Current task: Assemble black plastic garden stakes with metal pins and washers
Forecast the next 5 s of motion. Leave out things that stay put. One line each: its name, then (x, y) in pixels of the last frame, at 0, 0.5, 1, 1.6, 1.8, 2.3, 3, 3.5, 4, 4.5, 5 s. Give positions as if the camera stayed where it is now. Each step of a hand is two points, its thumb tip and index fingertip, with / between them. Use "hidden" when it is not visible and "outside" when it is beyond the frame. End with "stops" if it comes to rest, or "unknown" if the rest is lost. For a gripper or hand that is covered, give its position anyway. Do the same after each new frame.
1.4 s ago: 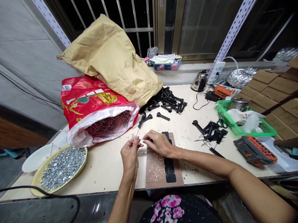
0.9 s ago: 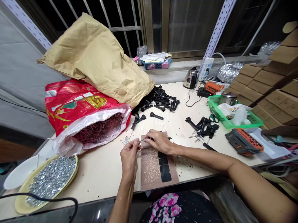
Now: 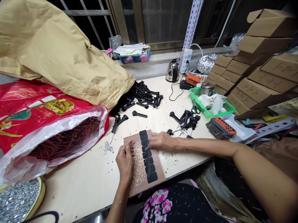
black plastic stake with pin: (165, 136) (168, 143) (165, 142) hidden hidden hidden hidden hidden hidden hidden hidden
black plastic stake with pin: (115, 124) (115, 124) (115, 124) (117, 123) (117, 123) (126, 136) (134, 142) (141, 139) (142, 141) (146, 140) (147, 141)
left hand: (129, 144)/(132, 141) (129, 144)/(132, 141) (129, 145)/(132, 142) (108, 158)/(111, 154) (98, 161)/(101, 157) (98, 158)/(100, 158) (101, 157)/(104, 153) (109, 151)/(110, 150) (116, 149)/(117, 148) (119, 147)/(119, 148) (122, 145)/(123, 146)
right hand: (152, 144)/(153, 148) (153, 149)/(155, 152) (159, 148)/(160, 149) (114, 139)/(114, 140) (111, 138)/(113, 138) (109, 145)/(104, 144) (114, 152)/(112, 151) (119, 150)/(122, 148) (124, 148)/(126, 149) (126, 147)/(129, 146) (129, 147)/(130, 147)

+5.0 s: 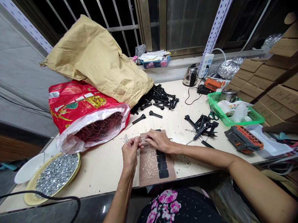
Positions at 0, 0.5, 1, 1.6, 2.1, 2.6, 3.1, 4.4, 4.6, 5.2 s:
black plastic stake with pin: (161, 139) (162, 138) (163, 139) (164, 138) (166, 135) (165, 137) (169, 132) (165, 127) (165, 124) (178, 133)
left hand: (141, 137)/(141, 138) (143, 137)/(143, 137) (143, 137)/(142, 137) (146, 136)/(145, 138) (147, 136)/(145, 139) (148, 136)/(147, 139) (151, 136)/(147, 139) (149, 127)/(150, 129) (149, 127)/(149, 132) (159, 131)/(157, 135)
right hand: (146, 140)/(147, 141) (148, 138)/(150, 140) (148, 139)/(150, 140) (149, 138)/(150, 139) (151, 137)/(152, 137) (152, 139)/(154, 140) (154, 137)/(155, 140) (154, 128)/(155, 131) (153, 129)/(155, 131) (161, 133)/(162, 134)

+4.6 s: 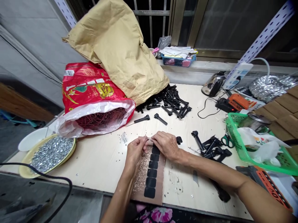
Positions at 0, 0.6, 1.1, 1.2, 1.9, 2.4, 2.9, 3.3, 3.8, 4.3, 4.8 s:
black plastic stake with pin: (168, 140) (178, 154) (175, 160) (173, 158) (169, 158) (172, 159) (176, 159) (177, 157) (179, 158) (182, 152) (180, 152)
left hand: (148, 137)/(147, 142) (158, 150)/(154, 150) (150, 152)/(150, 154) (149, 151)/(148, 155) (147, 149)/(149, 148) (152, 150)/(152, 151) (155, 148)/(153, 152) (156, 147)/(154, 153) (158, 149)/(156, 153) (152, 145)/(153, 141) (154, 148)/(156, 139)
right hand: (153, 139)/(154, 141) (160, 150)/(161, 150) (155, 154)/(157, 153) (153, 154)/(156, 153) (153, 152)/(153, 151) (157, 154)/(156, 153) (159, 152)/(159, 152) (161, 152)/(161, 151) (162, 152)/(162, 151) (167, 150)/(167, 151) (165, 150)/(165, 152)

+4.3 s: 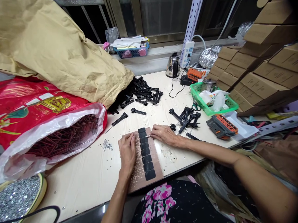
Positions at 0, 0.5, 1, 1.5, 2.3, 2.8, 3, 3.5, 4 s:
black plastic stake with pin: (165, 130) (164, 131) (164, 137) (166, 146) (162, 134) (163, 141) (164, 142) hidden hidden
left hand: (135, 137)/(136, 133) (140, 139)/(139, 131) (135, 138)/(136, 131) (133, 138)/(133, 131) (132, 138)/(131, 131) (131, 138)/(131, 131) (132, 138)/(132, 131) (131, 139)/(131, 132) (103, 149)/(105, 145)
right hand: (152, 135)/(153, 136) (150, 136)/(152, 138) (152, 142)/(153, 144) (152, 148)/(154, 152) (150, 145)/(151, 148) (152, 149)/(153, 152) (151, 150)/(153, 153) (158, 119)/(160, 120) (112, 128)/(113, 129)

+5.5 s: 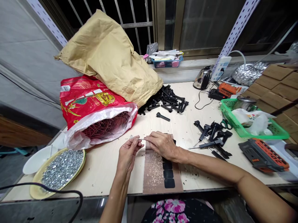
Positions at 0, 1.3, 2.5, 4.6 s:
black plastic stake with pin: (161, 141) (169, 141) (186, 136) hidden
left hand: (139, 140)/(139, 138) (152, 140)/(151, 139) (155, 141)/(154, 137) (153, 115)/(153, 115)
right hand: (149, 142)/(145, 140) (157, 139)/(159, 143) (172, 143)/(174, 147) unknown

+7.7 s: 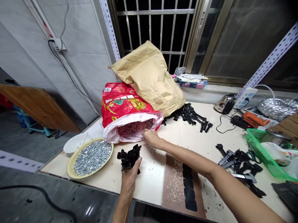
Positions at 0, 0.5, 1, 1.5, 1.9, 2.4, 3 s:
bunch of black plastic stakes: (129, 157) (124, 160) (127, 163) (121, 162) (126, 167) (123, 162) (125, 163)
left hand: (140, 158)/(134, 153) (134, 159)/(124, 154) (137, 161)/(129, 157) (134, 159)/(125, 156) (137, 163)/(128, 161) (132, 161)/(123, 156) (134, 162)/(125, 157)
right hand: (144, 139)/(145, 140) (153, 132)/(150, 133) (140, 143)/(136, 139) (136, 140)/(136, 140) (134, 140)/(136, 141) (143, 132)/(140, 133) (137, 137)/(136, 136)

